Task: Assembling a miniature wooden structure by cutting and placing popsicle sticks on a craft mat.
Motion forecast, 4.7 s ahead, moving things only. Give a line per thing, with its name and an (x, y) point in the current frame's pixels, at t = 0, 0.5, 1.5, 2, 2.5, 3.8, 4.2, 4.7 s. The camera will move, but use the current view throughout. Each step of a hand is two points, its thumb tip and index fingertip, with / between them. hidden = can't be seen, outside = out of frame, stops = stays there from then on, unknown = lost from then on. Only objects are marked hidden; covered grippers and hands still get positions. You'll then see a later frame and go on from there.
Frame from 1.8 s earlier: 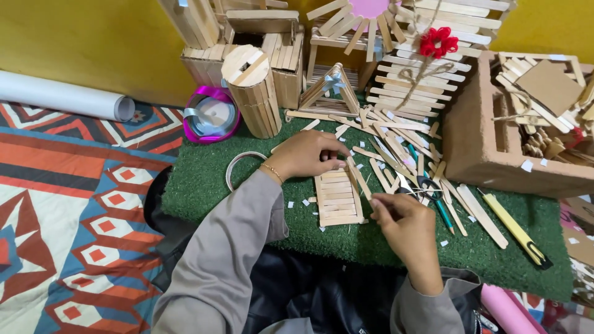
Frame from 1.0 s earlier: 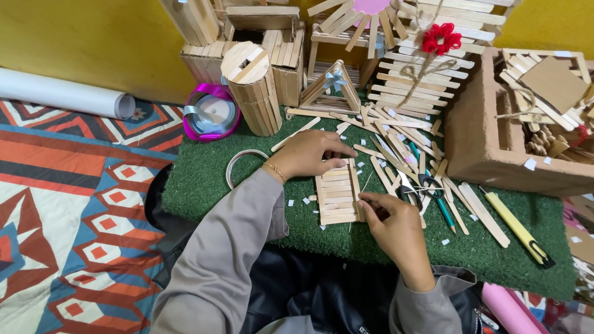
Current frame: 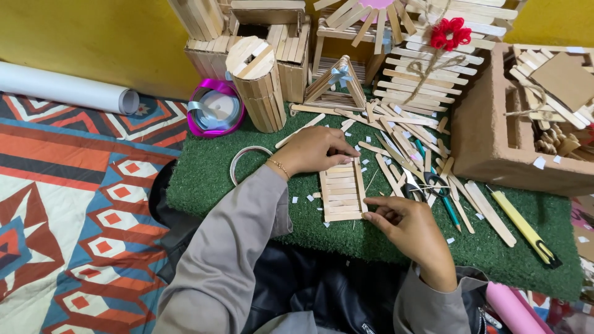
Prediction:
wooden popsicle stick: (360, 187) (362, 187) (377, 241) (340, 312) stops
thin roll of white tape: (252, 167) (252, 167) (252, 167) (256, 183) (289, 224) (266, 236) (265, 242) (263, 243)
left hand: (347, 162)/(353, 157) (346, 162)/(354, 156) (264, 191)/(264, 182) (259, 204)/(267, 198) (306, 257)/(316, 247) (293, 250)/(303, 247) (291, 255)/(303, 244) (290, 259)/(300, 248)
right hand: (370, 218)/(366, 202) (371, 218)/(367, 202) (371, 215)/(370, 200) (373, 211)/(376, 193) (316, 242)/(316, 233) (422, 212)/(430, 197) (422, 198)/(427, 181) (435, 209)/(440, 203)

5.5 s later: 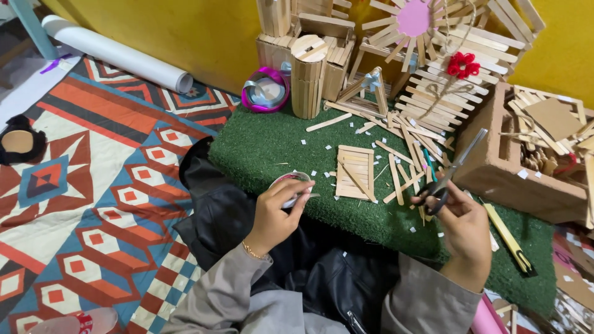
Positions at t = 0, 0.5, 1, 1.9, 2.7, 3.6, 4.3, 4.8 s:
thin roll of white tape: (291, 189) (280, 178) (283, 187) (283, 187) (283, 188) (282, 185) (258, 173) (288, 170)
black-handled scissors: (451, 173) (313, 206) (309, 205) (308, 204) (309, 204) (308, 202) (336, 197) (324, 197)
left hand: (308, 194)/(316, 183) (287, 172)/(290, 152) (293, 181)/(296, 160) (293, 181)/(296, 163) (291, 181)/(295, 163) (290, 182)/(290, 152) (255, 159)/(264, 155) (301, 178)/(313, 177)
right hand: (427, 201)/(440, 174) (306, 243)/(311, 202) (301, 228)/(307, 201) (301, 228)/(305, 203) (303, 227)/(307, 204) (305, 228)/(309, 205) (325, 225)/(340, 191) (324, 217)/(330, 189)

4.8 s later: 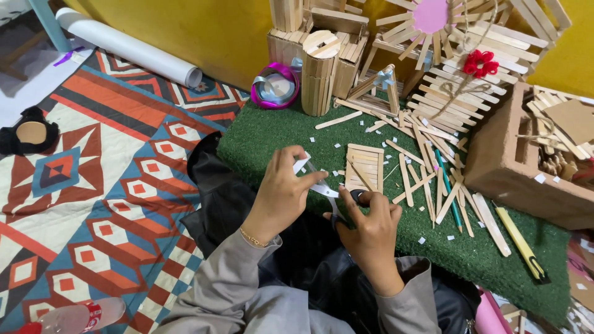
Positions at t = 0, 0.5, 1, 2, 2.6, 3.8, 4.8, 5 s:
wooden popsicle stick: (364, 178) (364, 178) (364, 178) (368, 179) (378, 170) stops
thin roll of white tape: (299, 167) (297, 169) (327, 218) (326, 150) (333, 143) stops
black-handled scissors: (334, 195) (332, 195) (376, 195) (406, 184) (419, 180) (398, 172) stops
left hand: (311, 175)/(324, 175) (305, 169)/(306, 175) (334, 206)/(339, 204) (365, 173)/(368, 168) (363, 161)/(357, 161) (373, 167)/(359, 164) stops
right hand: (333, 216)/(340, 187) (340, 225)/(340, 192) (343, 216)/(360, 197) (387, 199)/(404, 172) (400, 181)/(427, 156) (390, 182)/(407, 156) stops

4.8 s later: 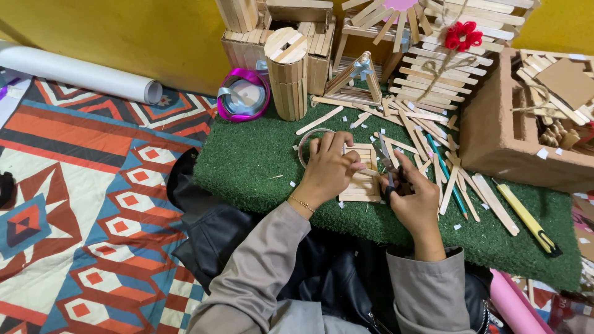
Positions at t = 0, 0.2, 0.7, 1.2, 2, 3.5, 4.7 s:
wooden popsicle stick: (368, 172) (367, 172) (366, 172) (367, 174) (367, 174) (387, 181) (387, 181)
thin roll of white tape: (318, 148) (318, 148) (320, 148) (320, 149) (325, 150) (337, 147) (349, 151)
black-handled scissors: (389, 167) (387, 168) (385, 167) (391, 167) (382, 167) (424, 170) (388, 153)
left hand: (364, 165)/(350, 165) (364, 166)/(351, 165) (365, 165)/(351, 165) (366, 168)/(351, 166) (366, 170)/(352, 167) (345, 158)/(340, 124) (351, 161)/(329, 122)
right hand: (385, 179)/(398, 150) (385, 179)/(398, 148) (384, 181)/(397, 150) (384, 178)/(400, 149) (391, 185)/(394, 156) (411, 193)/(433, 177) (355, 165)/(373, 150)

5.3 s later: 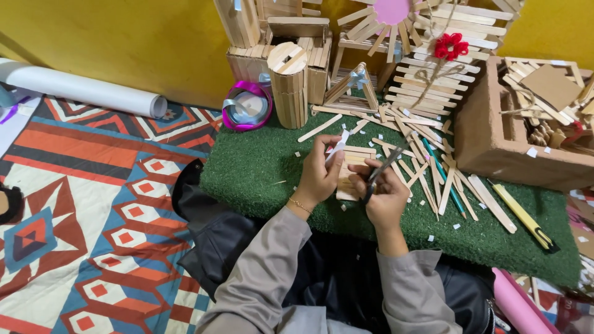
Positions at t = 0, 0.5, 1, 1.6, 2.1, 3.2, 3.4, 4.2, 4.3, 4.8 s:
thin roll of white tape: (336, 148) (339, 152) (346, 156) (346, 157) (347, 157) (347, 158) (348, 158) (321, 147) stops
black-handled scissors: (381, 171) (377, 202) (358, 185) (359, 185) (359, 185) (361, 186) (362, 187) (379, 177) (376, 178) (373, 179)
left hand: (341, 151)/(339, 138) (342, 157)/(344, 155) (342, 163)/(348, 163) (346, 162)/(353, 165) (347, 162)/(353, 165) (349, 162)/(353, 169) (349, 162)/(354, 168) (337, 146)/(337, 137) (328, 149)/(334, 141) (350, 164)/(364, 165)
right hand: (348, 179)/(367, 160) (352, 210)/(370, 184) (346, 208)/(363, 181) (346, 206)/(368, 183) (345, 207)/(367, 184) (351, 206)/(369, 185) (352, 206)/(370, 186) (387, 198)/(394, 172) (384, 203)/(389, 173) (378, 203)/(382, 172)

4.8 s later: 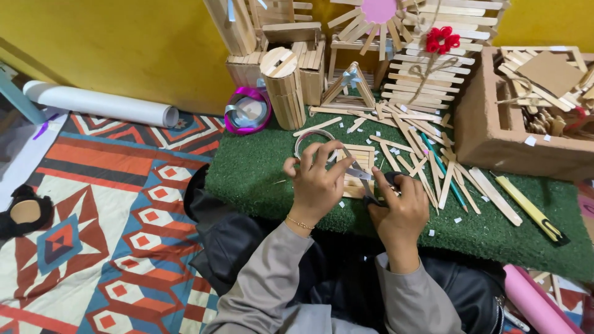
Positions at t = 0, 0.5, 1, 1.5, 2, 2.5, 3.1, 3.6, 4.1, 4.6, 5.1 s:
wooden popsicle stick: (376, 179) (376, 179) (376, 179) (376, 179) (376, 179) (376, 179) (376, 179) (376, 179) (376, 179) (383, 184) (402, 149)
black-handled scissors: (365, 175) (362, 176) (362, 175) (362, 176) (401, 188) (384, 192) (446, 174) (449, 172) (461, 176) (464, 178) (457, 189)
left hand: (339, 161)/(353, 161) (346, 153)/(344, 159) (348, 155)/(345, 158) (342, 155)/(349, 160) (367, 187)/(348, 161) (363, 189)/(328, 154) (199, 269)/(149, 254) (206, 243)/(157, 232) (233, 267)/(152, 267) (357, 172)/(361, 168) (374, 143)/(381, 143)
right hand: (372, 199)/(372, 168) (373, 197)/(369, 170) (370, 193)/(371, 168) (370, 197)/(368, 169) (369, 202)/(388, 181) (369, 196)/(377, 188) (404, 177)/(426, 173) (405, 175)/(429, 171) (421, 175)/(445, 171) (421, 177)/(446, 173) (414, 177)/(438, 181)

